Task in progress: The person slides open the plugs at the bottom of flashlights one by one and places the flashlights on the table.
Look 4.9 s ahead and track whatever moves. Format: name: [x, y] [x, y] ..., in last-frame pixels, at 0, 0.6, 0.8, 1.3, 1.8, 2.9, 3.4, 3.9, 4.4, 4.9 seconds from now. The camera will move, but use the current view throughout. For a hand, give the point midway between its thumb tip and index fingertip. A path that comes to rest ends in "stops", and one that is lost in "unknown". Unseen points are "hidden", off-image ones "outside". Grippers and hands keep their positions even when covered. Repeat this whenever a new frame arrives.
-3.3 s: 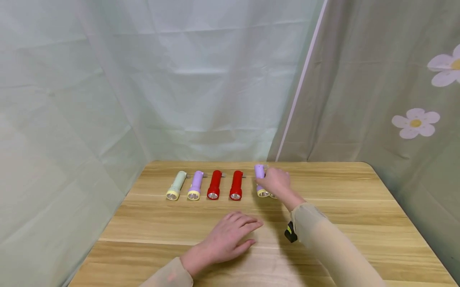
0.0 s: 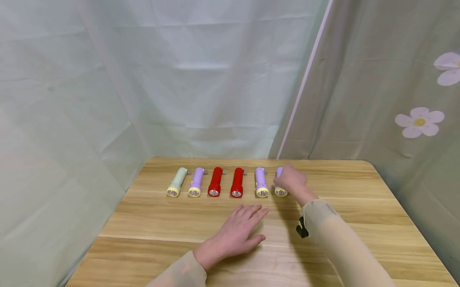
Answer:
purple flashlight with yellow rim: [280, 182] [295, 180] [295, 180] [298, 178] [297, 180] [280, 188] [274, 191] [270, 190] stops
right hand: [274, 180] [286, 180] [289, 184] [294, 181] [290, 181] [273, 192] [267, 194] [261, 194] stops

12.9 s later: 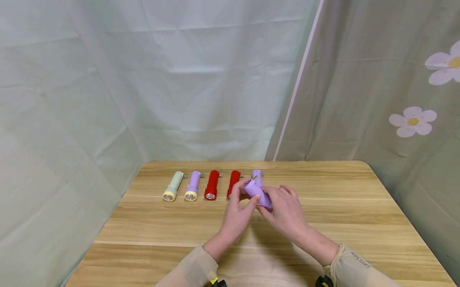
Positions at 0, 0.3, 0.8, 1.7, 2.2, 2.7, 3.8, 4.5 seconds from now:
purple flashlight with yellow rim: [259, 195] [260, 196] [264, 195] [277, 185] [284, 179] [287, 180] [285, 183] [286, 184]
left hand: [247, 188] [248, 188] [252, 189] [253, 195] [253, 210] [255, 224] [254, 228] [250, 224]
right hand: [252, 199] [253, 199] [256, 198] [268, 189] [276, 183] [280, 180] [277, 186] [277, 185]

